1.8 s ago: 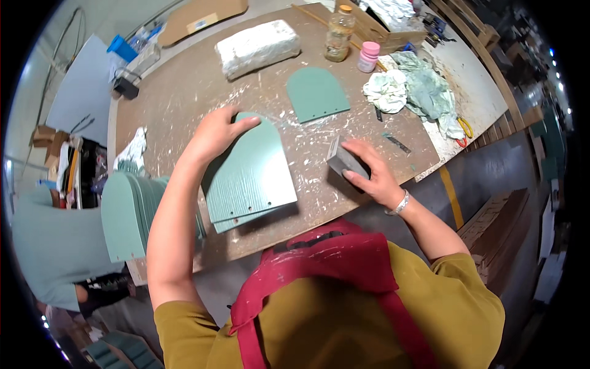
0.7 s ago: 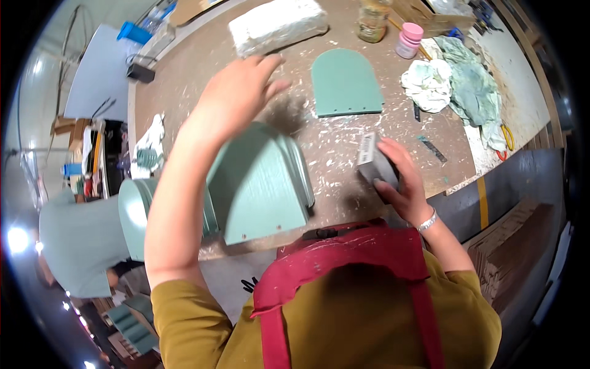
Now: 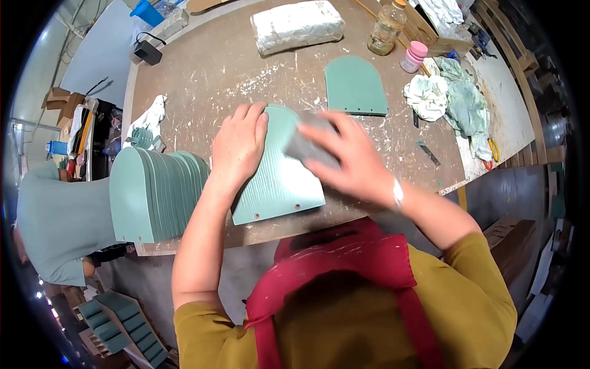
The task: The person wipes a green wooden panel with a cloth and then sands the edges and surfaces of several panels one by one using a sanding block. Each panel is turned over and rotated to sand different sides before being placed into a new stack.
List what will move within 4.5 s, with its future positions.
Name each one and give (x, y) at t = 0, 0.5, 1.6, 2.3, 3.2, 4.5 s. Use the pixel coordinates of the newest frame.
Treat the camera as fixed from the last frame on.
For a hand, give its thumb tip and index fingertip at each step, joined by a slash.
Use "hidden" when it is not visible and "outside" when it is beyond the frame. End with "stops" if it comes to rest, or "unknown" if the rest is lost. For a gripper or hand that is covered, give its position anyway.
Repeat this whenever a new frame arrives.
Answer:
gray sanding block: (312, 143) (282, 86) (232, 107) (229, 202) (219, 176) (334, 102)
green arched wooden panel: (277, 168) (279, 162) (286, 157) (284, 160) (284, 160) (260, 167)
left hand: (264, 120)/(262, 108) (262, 115)/(249, 95) (328, 202)/(325, 166) (329, 198)/(322, 165) (326, 199)/(322, 163) (278, 203)/(282, 180)
right hand: (312, 172)/(303, 137) (287, 97)/(286, 71) (233, 117)/(238, 98) (236, 198)/(223, 191) (231, 181)/(221, 174) (335, 93)/(320, 84)

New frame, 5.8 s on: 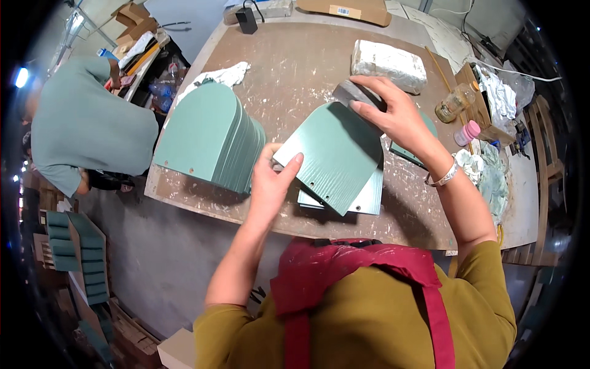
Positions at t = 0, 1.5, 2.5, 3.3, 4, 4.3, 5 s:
gray sanding block: (358, 97) (331, 113) (383, 134) (403, 145) (398, 197) (390, 178) (385, 199)
green arched wooden panel: (332, 155) (329, 164) (333, 161) (347, 164) (349, 167) (348, 167) (346, 163)
left hand: (299, 155)/(290, 149) (330, 209)/(348, 170) (335, 202)/(341, 163) (354, 180)/(358, 143) (354, 157)/(361, 131) (355, 155)/(364, 130) (362, 155)/(367, 129)
right hand: (354, 106)/(353, 80) (341, 111)/(346, 105) (378, 143)/(381, 118) (406, 141)/(396, 128) (395, 203)/(400, 173) (386, 195)/(394, 162) (382, 219)/(397, 187)

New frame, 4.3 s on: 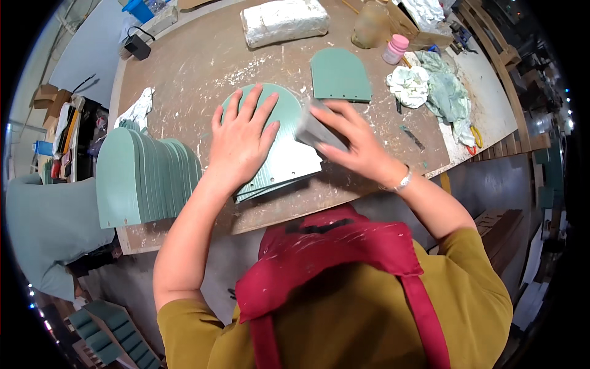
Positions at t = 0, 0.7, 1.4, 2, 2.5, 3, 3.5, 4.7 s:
gray sanding block: (320, 131) (324, 155) (314, 165) (374, 178) (368, 172) (369, 151) (396, 158) (309, 155)
green arched wooden panel: (272, 140) (270, 135) (269, 135) (275, 139) (246, 145) (243, 124) (327, 76) (342, 67)
green arched wooden panel: (306, 143) (306, 143) (306, 143) (306, 143) (306, 143) (306, 143) (306, 143) (266, 131)
left hand: (273, 124)/(272, 95) (280, 121)/(275, 93) (275, 82)/(256, 68) (275, 85)/(259, 84) (244, 87)/(230, 94) (233, 53)/(220, 64) (346, 30)/(329, 38) (262, 111)/(255, 88)
right hand: (324, 150)/(316, 112) (330, 176)/(330, 137) (312, 187)/(314, 143) (374, 203)/(369, 166) (370, 176)/(365, 149) (372, 153)/(362, 132) (397, 156)/(393, 139) (311, 165)/(294, 131)

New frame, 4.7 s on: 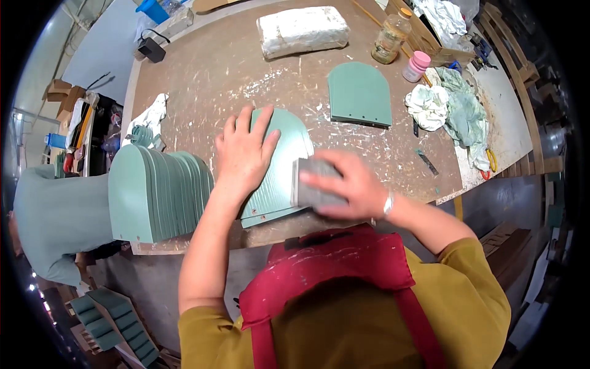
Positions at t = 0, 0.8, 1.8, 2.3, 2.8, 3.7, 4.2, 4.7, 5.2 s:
gray sanding block: (318, 184) (299, 126) (284, 90) (265, 109) (234, 111) (214, 157) (224, 200) (234, 201) (242, 88)
left hand: (273, 134)/(266, 109) (272, 132)/(269, 109) (316, 210)/(313, 174) (318, 210)/(316, 175) (319, 208)/(316, 174) (323, 202)/(319, 169) stops
right hand: (319, 194)/(304, 161) (303, 158)/(298, 122) (274, 103)/(280, 81) (264, 115)/(272, 94) (235, 118)/(241, 104) (231, 170)/(220, 157) (235, 207)/(221, 199) (237, 192)/(226, 181) (250, 100)/(245, 81)

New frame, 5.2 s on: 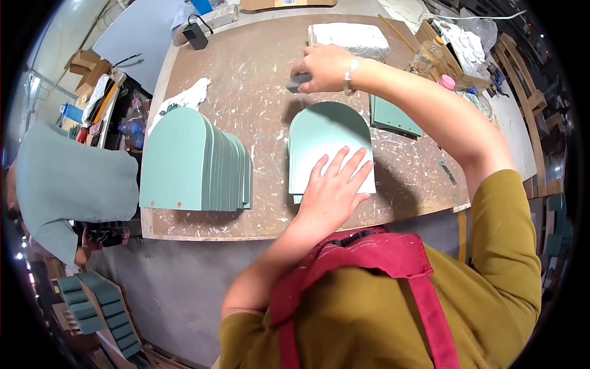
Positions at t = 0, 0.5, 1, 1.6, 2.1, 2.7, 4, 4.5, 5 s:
gray sanding block: (299, 81) (369, 108) (376, 112) (297, 104) (265, 152) (285, 113) (279, 114) (326, 83) (327, 98)
green arched wooden panel: (330, 150) (325, 154) (295, 140) (313, 152) (317, 141) (310, 150) (325, 150) (326, 145) (330, 148)
left hand: (364, 198)/(369, 163) (358, 200)/(364, 168) (247, 140)/(245, 124) (355, 184)/(348, 151) (358, 185)/(350, 153) (352, 186)/(348, 153) (348, 179)/(351, 150) (347, 179)/(350, 150) (328, 148)/(327, 122)
right hand: (307, 93)/(301, 77) (370, 102)/(358, 91) (388, 101)/(373, 101) (302, 117)/(290, 94) (279, 155)/(266, 139) (290, 111)/(296, 101) (282, 111)/(288, 101) (321, 92)/(326, 86) (332, 98)/(328, 91)

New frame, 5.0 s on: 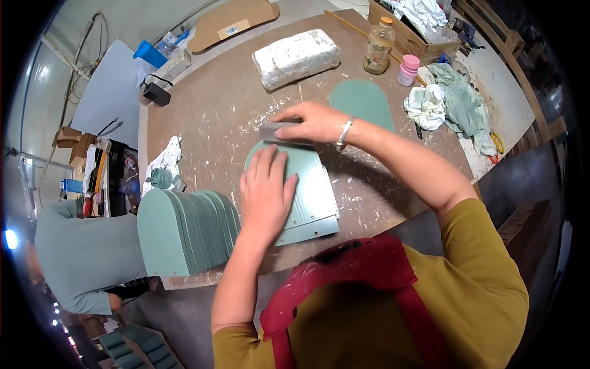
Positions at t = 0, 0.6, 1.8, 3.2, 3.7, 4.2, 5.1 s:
gray sanding block: (284, 132) (291, 135) (359, 187) (377, 169) (326, 148) (323, 158) (349, 167)
green arched wooden panel: (293, 186) (288, 189) (290, 177) (343, 116) (357, 108) stops
green arched wooden panel: (309, 232) (309, 232) (309, 232) (309, 232) (302, 193) (294, 186) (295, 186)
left hand: (294, 184)/(286, 159) (288, 180)/(278, 156) (288, 172)/(278, 149) (341, 71)/(336, 69) (279, 171)/(267, 144) (275, 148)/(263, 135) (269, 148)/(259, 135)
right hand: (285, 133)/(284, 122) (302, 137)/(297, 114) (352, 209)/(342, 180) (377, 173)/(370, 158) (327, 164)/(317, 130) (328, 182)/(318, 149) (345, 187)/(342, 157)

